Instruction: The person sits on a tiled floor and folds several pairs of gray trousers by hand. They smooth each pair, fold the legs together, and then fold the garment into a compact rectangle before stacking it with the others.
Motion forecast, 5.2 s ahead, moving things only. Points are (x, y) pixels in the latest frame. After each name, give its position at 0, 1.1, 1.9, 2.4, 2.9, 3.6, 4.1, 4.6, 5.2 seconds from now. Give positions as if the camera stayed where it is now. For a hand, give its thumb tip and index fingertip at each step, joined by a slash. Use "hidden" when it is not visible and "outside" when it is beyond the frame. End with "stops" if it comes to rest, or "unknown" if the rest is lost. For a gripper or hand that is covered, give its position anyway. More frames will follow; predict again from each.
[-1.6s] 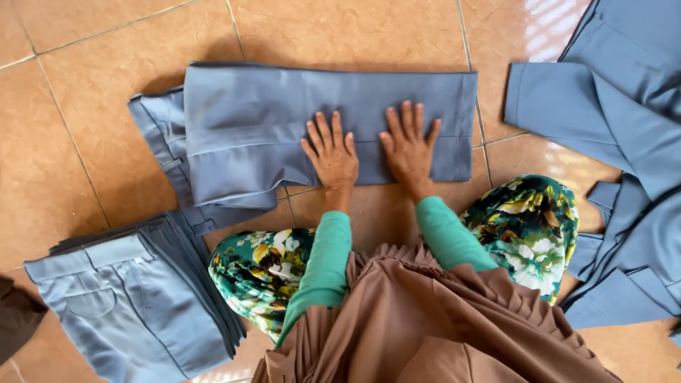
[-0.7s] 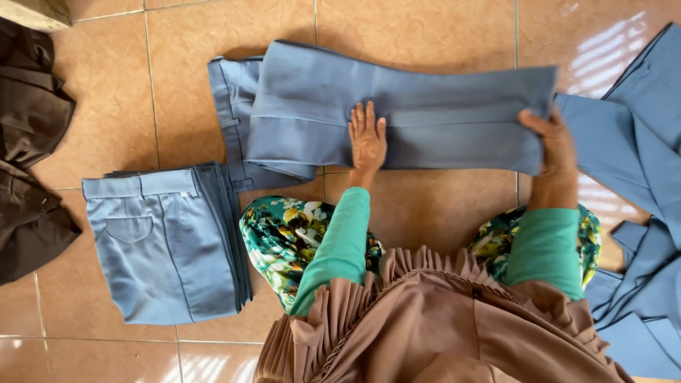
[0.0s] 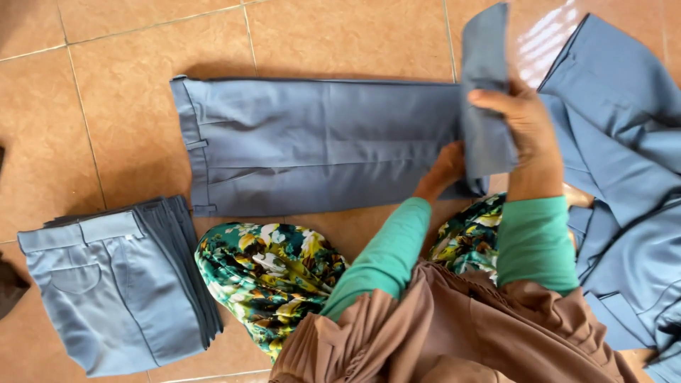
gray-blue trousers: (340, 144) (329, 143) (333, 143) (332, 136) (362, 164) (346, 151) (356, 149) (355, 145) (355, 143)
left hand: (473, 137)/(474, 126) (388, 140)/(384, 118) (379, 148)/(370, 126) (382, 207)/(349, 166) (423, 232)/(403, 188) (404, 228)/(405, 221) (336, 183)/(319, 164) (345, 177)/(329, 157) (331, 157)/(320, 136)
right hand: (471, 98)/(476, 66) (409, 123)/(416, 102) (467, 135)/(482, 119) (473, 145)/(483, 135) (427, 147)/(439, 131) (356, 195)/(359, 168) (355, 180)/(348, 158) (386, 168)/(400, 147) (399, 114)/(416, 90)

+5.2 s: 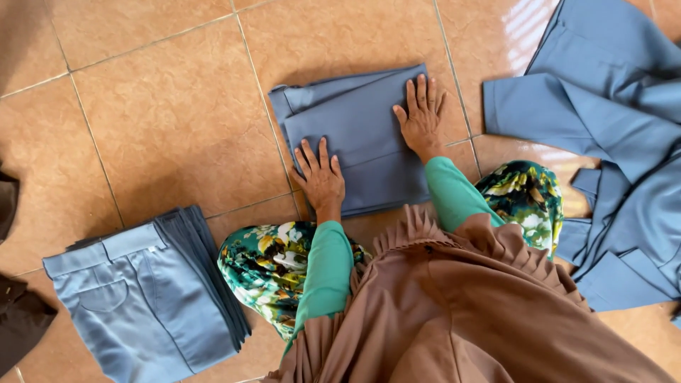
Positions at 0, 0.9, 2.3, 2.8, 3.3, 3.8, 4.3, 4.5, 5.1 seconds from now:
gray-blue trousers: (356, 140) (365, 146) (346, 133) (347, 136) (348, 136) (346, 135) (345, 132) stops
left hand: (334, 157)/(322, 138) (326, 190)/(302, 184) (304, 188)/(304, 174) (298, 200)/(293, 193) (295, 197)/(296, 197) (294, 188)/(291, 188) (282, 166)/(279, 170) (288, 155)/(283, 158) (357, 152)/(349, 129)
right hand: (396, 107)/(409, 82) (395, 221)/(407, 165) (412, 165)/(420, 147) (424, 192)/(427, 184) (428, 189)/(431, 184) (414, 167)/(422, 166) (409, 138)/(413, 141) (410, 121)/(414, 124) (370, 137)/(382, 109)

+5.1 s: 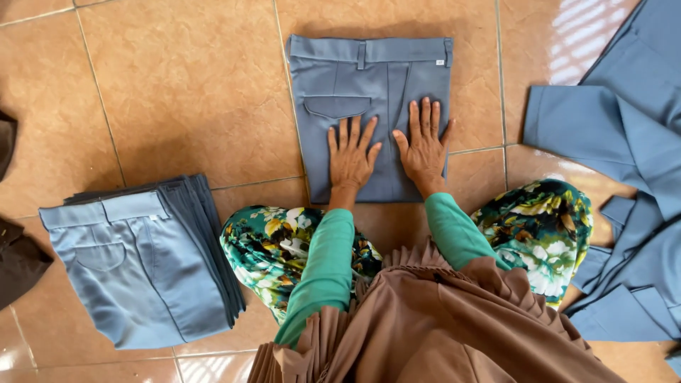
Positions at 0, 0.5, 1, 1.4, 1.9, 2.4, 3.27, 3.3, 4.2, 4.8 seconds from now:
gray-blue trousers: (372, 117) (374, 120) (381, 118) (381, 118) (255, 141) (110, 287) (90, 317) (100, 306) (125, 296) (125, 296)
left hand: (378, 143)/(373, 117) (317, 127)/(307, 109) (338, 126)/(311, 129) (334, 124)/(318, 126) (212, 147)/(192, 145) (74, 293)/(60, 309) (126, 273)/(99, 274) (132, 270)/(105, 271) (179, 219)/(146, 212) (247, 183)/(220, 170)
right hand: (395, 130)/(413, 101) (396, 132)/(416, 103) (426, 112)/(455, 86) (422, 112)/(439, 106) (304, 141)/(313, 120) (152, 284)/(160, 260) (115, 267)/(93, 249) (115, 270)/(91, 252) (183, 208)/(165, 184) (252, 177)/(251, 147)

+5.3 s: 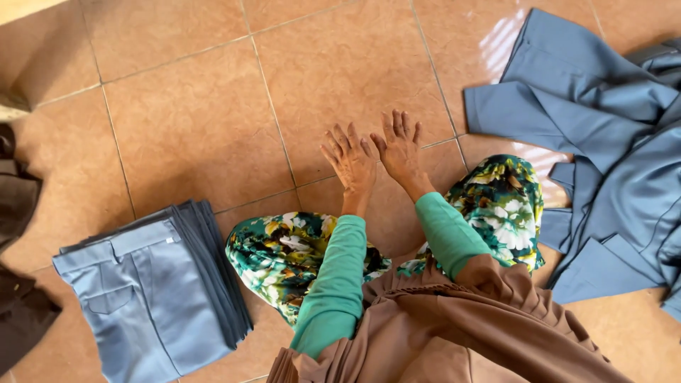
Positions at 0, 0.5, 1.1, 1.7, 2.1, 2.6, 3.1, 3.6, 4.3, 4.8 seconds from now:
gray-blue trousers: hidden outside outside (672, 222) (631, 213) (625, 211) (609, 206) (606, 134) (416, 111) (369, 122)
left hand: (364, 141)/(350, 124) (497, 139)/(496, 118) (611, 222)/(617, 207) (548, 167)/(537, 153) (479, 118)/(476, 102) (558, 111)/(601, 97) (542, 70)/(546, 77) (453, 41)/(478, 40) (251, 146)/(260, 143) (265, 166)/(264, 189)
right hand: (371, 135)/(384, 111) (515, 140)/(539, 125) (671, 236)/outside (545, 190)/(562, 173) (579, 130)/(596, 116) (575, 133)/(584, 129) (603, 166)/(615, 167) (554, 102)/(554, 103) (341, 133)/(341, 134) (285, 171)/(292, 170)

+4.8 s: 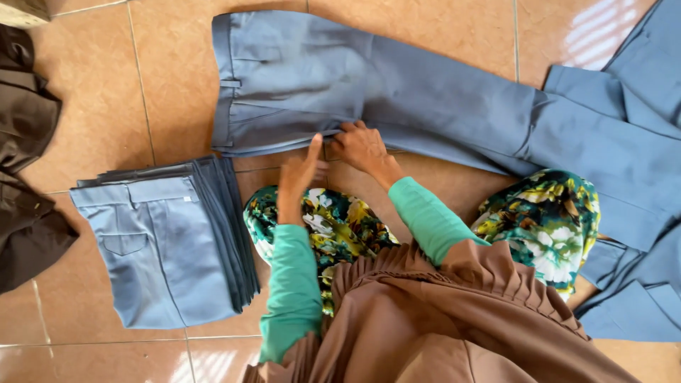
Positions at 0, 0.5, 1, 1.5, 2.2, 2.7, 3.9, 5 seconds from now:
gray-blue trousers: (442, 106) (434, 108) (374, 106) (376, 105) (371, 113) (373, 109) (366, 112) (358, 114)
left hand: (314, 137)/(307, 160) (291, 131)/(299, 138) (196, 129)/(211, 137) (322, 124)/(328, 141) (309, 135)/(315, 149) (343, 123)/(325, 130) (314, 111)/(314, 127) (332, 123)/(320, 135)
right hand: (333, 145)/(341, 145) (393, 156)/(395, 161) (380, 148)/(384, 142) (414, 147)/(405, 143) (468, 176)/(462, 157) (518, 143)/(531, 146) (551, 74)/(558, 67) (474, 160)/(488, 155)

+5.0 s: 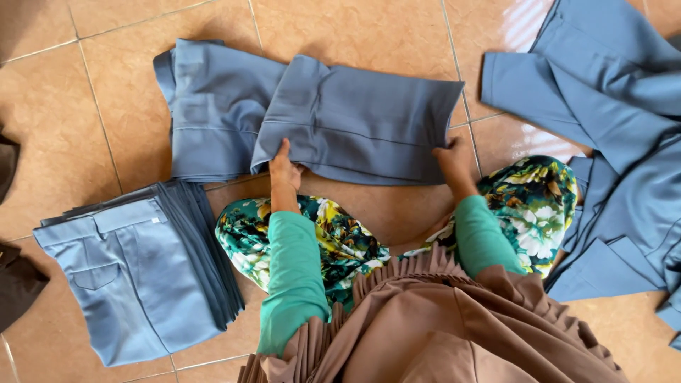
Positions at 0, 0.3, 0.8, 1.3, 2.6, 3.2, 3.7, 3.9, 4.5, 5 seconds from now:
gray-blue trousers: (314, 119) (353, 112) (308, 111) (297, 117) (307, 117) (305, 113) (305, 111) (302, 111) (301, 109) (306, 113)
left hand: (290, 131)/(283, 145) (322, 142)/(323, 153) (186, 127)/(202, 123) (222, 164)/(218, 172) (297, 173)/(296, 174) (362, 120)/(361, 97) (310, 75)/(297, 55) (370, 96)/(374, 73) (332, 97)/(319, 76) (335, 115)/(326, 97)
right hand: (432, 149)/(445, 142) (537, 123)/(564, 97) (437, 132)/(435, 106) (433, 124)/(432, 108) (452, 150)/(436, 143) (365, 106)/(364, 86) (413, 92)/(418, 69) (380, 90)/(379, 67) (451, 104)/(475, 76) (439, 118)/(450, 99)

